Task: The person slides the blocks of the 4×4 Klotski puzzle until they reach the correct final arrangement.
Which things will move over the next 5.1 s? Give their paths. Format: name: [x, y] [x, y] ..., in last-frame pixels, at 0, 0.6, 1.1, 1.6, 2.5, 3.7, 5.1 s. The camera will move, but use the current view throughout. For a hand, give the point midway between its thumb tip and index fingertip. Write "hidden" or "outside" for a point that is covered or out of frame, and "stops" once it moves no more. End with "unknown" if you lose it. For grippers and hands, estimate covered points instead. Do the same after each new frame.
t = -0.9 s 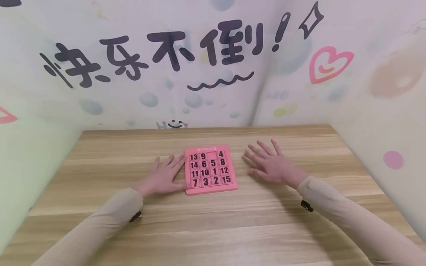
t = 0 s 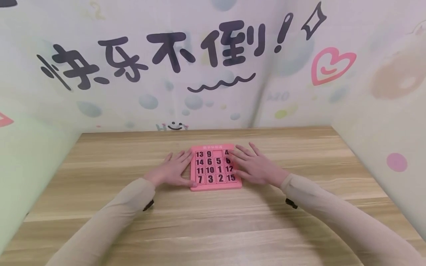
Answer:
pink number 9 tile: [209, 154] [209, 154] [209, 152] [217, 152] stops
pink number 13 tile: [200, 154] [200, 154] [200, 154] [200, 154] [200, 154] [209, 152] [209, 153]
right hand: [229, 164] [216, 155] [210, 160] [216, 160] [218, 156] [211, 160] [203, 170]

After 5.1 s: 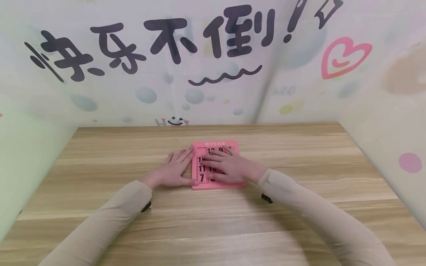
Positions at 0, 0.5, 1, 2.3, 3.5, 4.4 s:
pink number 14 tile: [201, 160] [201, 152] stops
pink number 11 tile: [202, 168] [202, 168] [202, 168] [202, 160] stops
pink number 7 tile: [202, 178] [202, 178] [202, 178] [202, 178] [202, 177] [202, 168]
right hand: [204, 168] [204, 162] [205, 166] [204, 170] [205, 189] [209, 180]

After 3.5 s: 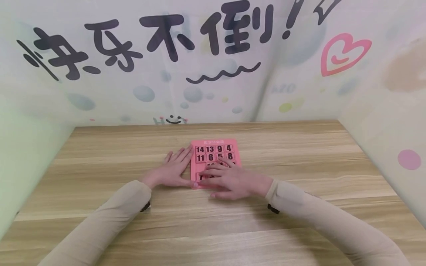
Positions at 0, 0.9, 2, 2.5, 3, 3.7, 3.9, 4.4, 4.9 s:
pink number 7 tile: [201, 177] [200, 167] stops
pink number 3 tile: [211, 176] [211, 176] [201, 177] stops
pink number 2 tile: hidden hidden hidden hidden [222, 176] [211, 176] stops
right hand: [204, 189] [208, 180] [210, 188] [215, 187] [228, 186] [220, 187] [220, 186] [225, 176] [227, 174]

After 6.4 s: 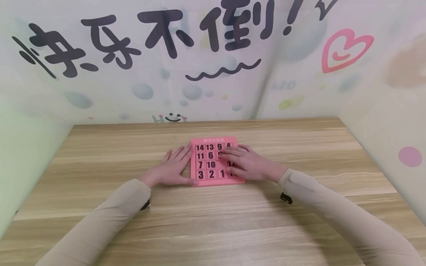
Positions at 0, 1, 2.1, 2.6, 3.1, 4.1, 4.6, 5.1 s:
pink number 13 tile: [210, 147] [210, 147] [210, 147] [210, 147] [210, 147] [219, 146] hidden hidden
pink number 5 tile: [220, 155] [222, 164] [222, 164] [222, 164] [222, 164] [222, 164] [222, 164] hidden
right hand: [222, 163] [224, 162] [223, 154] [224, 158] [217, 155] [222, 155] [214, 154] [199, 156]

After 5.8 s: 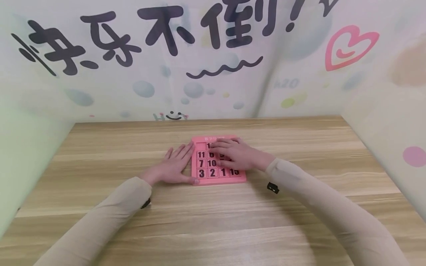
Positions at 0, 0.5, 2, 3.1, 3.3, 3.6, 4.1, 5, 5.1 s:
pink number 7 tile: [201, 163] [201, 163] [201, 163] [201, 154] stops
pink number 3 tile: [202, 174] [202, 174] [202, 174] [202, 173] [202, 172] [201, 164] stops
pink number 2 tile: [212, 173] [212, 173] [212, 173] [212, 173] [212, 173] [212, 173] [212, 173] [202, 174] [202, 173]
right hand: [212, 156] [207, 165] [208, 172] [209, 183] [209, 183] [208, 175] [216, 180] stops

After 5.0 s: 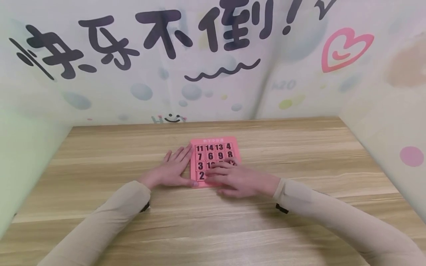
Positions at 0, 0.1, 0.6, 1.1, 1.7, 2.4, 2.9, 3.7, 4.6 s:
pink number 1 tile: hidden hidden [223, 175] [211, 175] stops
pink number 5 tile: hidden hidden [221, 164] [221, 164] [221, 164] [222, 174] stops
right hand: [211, 186] [214, 185] [229, 181] [220, 185] [226, 173] [227, 179] [226, 170] [225, 167] [221, 153]

